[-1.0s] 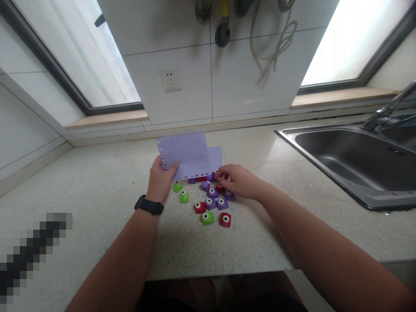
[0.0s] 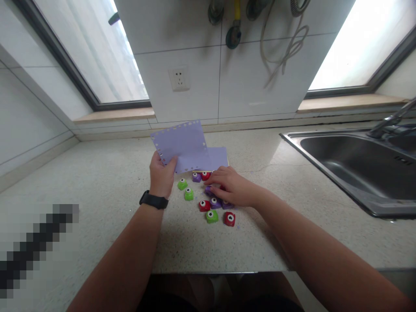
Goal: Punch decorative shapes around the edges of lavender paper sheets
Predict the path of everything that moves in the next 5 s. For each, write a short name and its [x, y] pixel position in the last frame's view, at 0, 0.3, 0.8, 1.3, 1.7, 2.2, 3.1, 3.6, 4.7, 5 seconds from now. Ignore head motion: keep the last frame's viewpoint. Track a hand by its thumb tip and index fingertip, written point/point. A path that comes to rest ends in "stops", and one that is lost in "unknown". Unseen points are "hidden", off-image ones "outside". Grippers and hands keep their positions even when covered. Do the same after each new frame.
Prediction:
lavender paper sheet with punched edges: [181, 146] [178, 145] [178, 145] [179, 145] [179, 146] [181, 147] [187, 152] [195, 158] [199, 161] [199, 161]
small purple craft punch: [196, 177] [196, 177] [196, 177] [196, 177] [197, 180] [196, 180] [225, 159] [229, 155] [227, 159] [227, 159]
left hand: [179, 157]/[171, 149] [175, 155]/[167, 148] [173, 154]/[166, 146] [174, 154]/[168, 147] [174, 155]/[168, 147] [175, 154]/[170, 148] [180, 157]/[176, 151] [187, 161]/[182, 153] [191, 164]/[186, 155] [192, 164]/[187, 155]
right hand: [211, 189]/[205, 188] [208, 184]/[198, 179] [204, 185]/[196, 178] [195, 186]/[191, 182] [196, 188]/[191, 183] [195, 193]/[192, 187] [223, 165]/[223, 153] [229, 155]/[228, 152] [227, 161]/[224, 153] [228, 160]/[224, 154]

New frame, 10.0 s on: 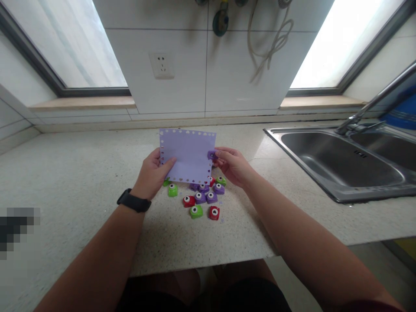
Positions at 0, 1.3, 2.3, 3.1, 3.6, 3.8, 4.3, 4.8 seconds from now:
small purple craft punch: [212, 155] [214, 159] [213, 155] [216, 157] [220, 155] stops
right hand: [213, 153]/[210, 152] [212, 161]/[213, 156] [212, 160]/[209, 155] [209, 158]/[211, 154] [212, 160]/[214, 151] [212, 161]/[215, 152] [212, 163]/[214, 152] [214, 163]/[214, 149]

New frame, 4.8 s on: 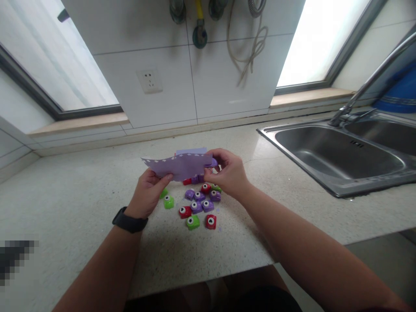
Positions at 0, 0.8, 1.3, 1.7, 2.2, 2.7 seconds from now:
lavender paper sheet with punched edges: [179, 167] [174, 162] [172, 171] [178, 172] [172, 174] [170, 168]
small purple craft punch: [211, 163] [210, 156] [208, 157] [207, 162] [206, 164] [211, 153]
left hand: [173, 175]/[168, 167] [167, 169]/[163, 158] [167, 171]/[160, 164] [171, 174]/[166, 163] [167, 172]/[166, 165] [161, 169]/[155, 161]
right hand: [205, 171]/[204, 157] [206, 160]/[210, 149] [205, 159]/[207, 154] [202, 168]/[202, 157] [201, 170]/[201, 159] [209, 156]/[207, 147]

